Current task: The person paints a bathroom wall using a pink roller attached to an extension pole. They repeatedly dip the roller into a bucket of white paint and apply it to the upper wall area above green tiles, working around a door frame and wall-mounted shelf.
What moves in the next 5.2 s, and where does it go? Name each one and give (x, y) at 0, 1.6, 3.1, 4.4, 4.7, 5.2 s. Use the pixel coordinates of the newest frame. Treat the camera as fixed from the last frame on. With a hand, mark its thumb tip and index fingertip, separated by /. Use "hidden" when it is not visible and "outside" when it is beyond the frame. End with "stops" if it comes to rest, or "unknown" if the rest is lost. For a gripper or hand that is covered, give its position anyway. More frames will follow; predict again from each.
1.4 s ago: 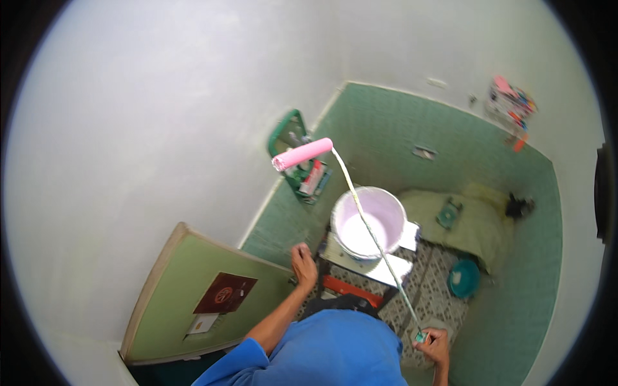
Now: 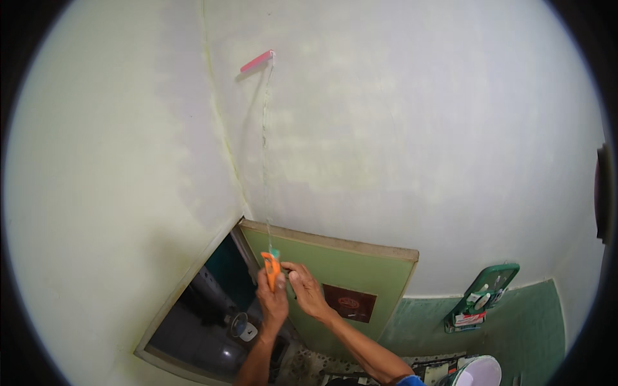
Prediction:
long-handled pink paint roller: (266, 169) (260, 175) (292, 238) (259, 155) (249, 154) (234, 146)
left hand: (282, 277)/(274, 264) (270, 265)/(265, 262) (294, 317)/(285, 312) (277, 241)/(269, 235) (271, 240)/(261, 232) (252, 229)/(247, 225)
right hand: (291, 276)/(288, 266) (369, 370)/(367, 371) (374, 374)/(373, 375) (378, 373)/(376, 374) stops

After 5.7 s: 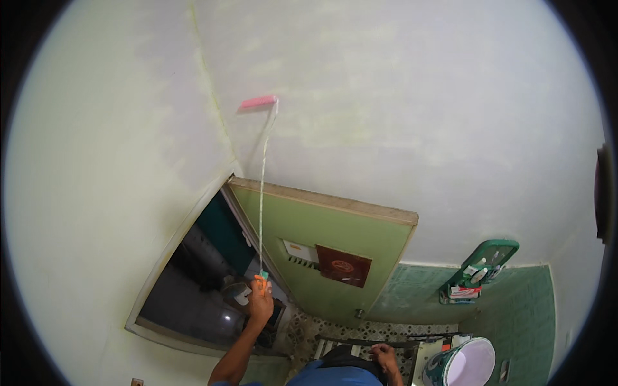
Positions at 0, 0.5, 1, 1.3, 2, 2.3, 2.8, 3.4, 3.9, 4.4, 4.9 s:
long-handled pink paint roller: (262, 191) (267, 133) (262, 132) (253, 126) (281, 210) (280, 222) (281, 227) (298, 206) (289, 181) (294, 181) (348, 185)
left hand: (270, 284)/(262, 282) (283, 237)/(275, 234) (273, 234)/(263, 227) (260, 225)/(252, 220) (288, 295)/(280, 288) (280, 302)/(272, 296) (285, 314)/(278, 310) (303, 301)/(293, 296) (292, 286)/(281, 280) (298, 285)/(290, 284) (334, 302)/(333, 296)
right hand: (374, 348)/(372, 349) (376, 347)/(374, 348) (378, 345)/(377, 345) (377, 346)/(375, 346) (381, 349)/(379, 350) (378, 349)/(376, 351) (374, 348)/(371, 348) (376, 352)/(374, 352) (373, 346)/(371, 347) (363, 343)/(362, 342) (339, 312)/(338, 300)

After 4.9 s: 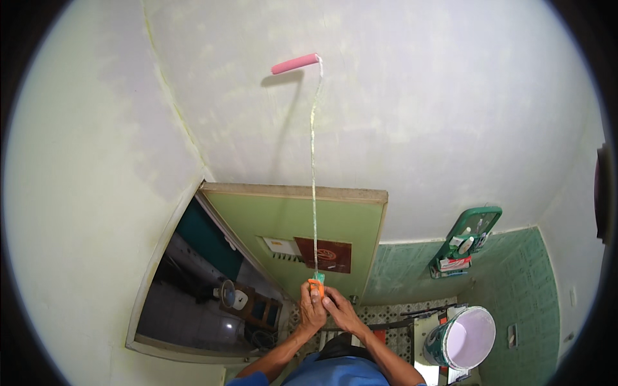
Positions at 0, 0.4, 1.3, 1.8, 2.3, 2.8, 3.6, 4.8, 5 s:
long-handled pink paint roller: (313, 174) (302, 184) (291, 195) (320, 217) (338, 198) (331, 176) (384, 211) (375, 178) (347, 120)
left hand: (317, 290)/(316, 285) (303, 292)/(308, 286) (292, 299)/(297, 293) (333, 318)/(333, 303) (331, 321)/(325, 308) (287, 353)/(282, 351) (292, 346)/(288, 346) (309, 313)/(305, 311) (359, 306)/(356, 304)
right hand: (324, 300)/(322, 288) (300, 287)/(302, 293) (288, 293)/(292, 305) (334, 308)/(333, 309) (341, 293)/(338, 299) (340, 278)/(341, 285) (384, 303)/(376, 317) (375, 274)/(371, 285) (367, 224)/(362, 239)

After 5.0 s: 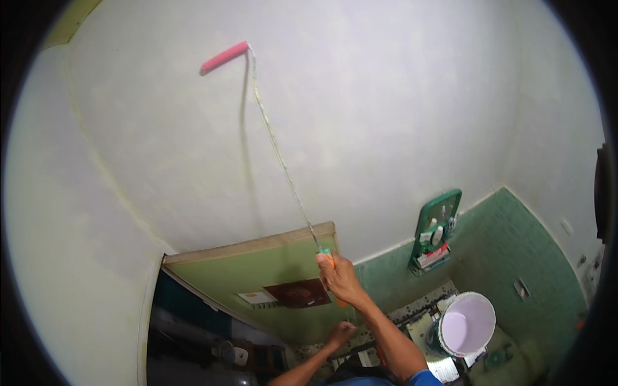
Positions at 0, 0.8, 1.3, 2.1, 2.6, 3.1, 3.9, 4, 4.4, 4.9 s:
long-handled pink paint roller: (282, 162) (253, 100) (371, 246) (469, 339) (469, 337) (471, 337) (453, 369) stops
left hand: (354, 328)/(351, 327) (373, 333)/(373, 329) (397, 306)/(397, 306) (418, 304)/(417, 310) (419, 307)/(416, 312) (423, 311)/(418, 316) (418, 306)/(416, 311) (418, 304)/(417, 307) (415, 296)/(411, 302) (422, 297)/(420, 301)
right hand: (326, 258)/(328, 271) (282, 180)/(293, 203) (393, 370)/(400, 367) outside outside outside (416, 380)/outside (419, 378)/outside (424, 375)/(440, 383) (431, 368)/(442, 375)

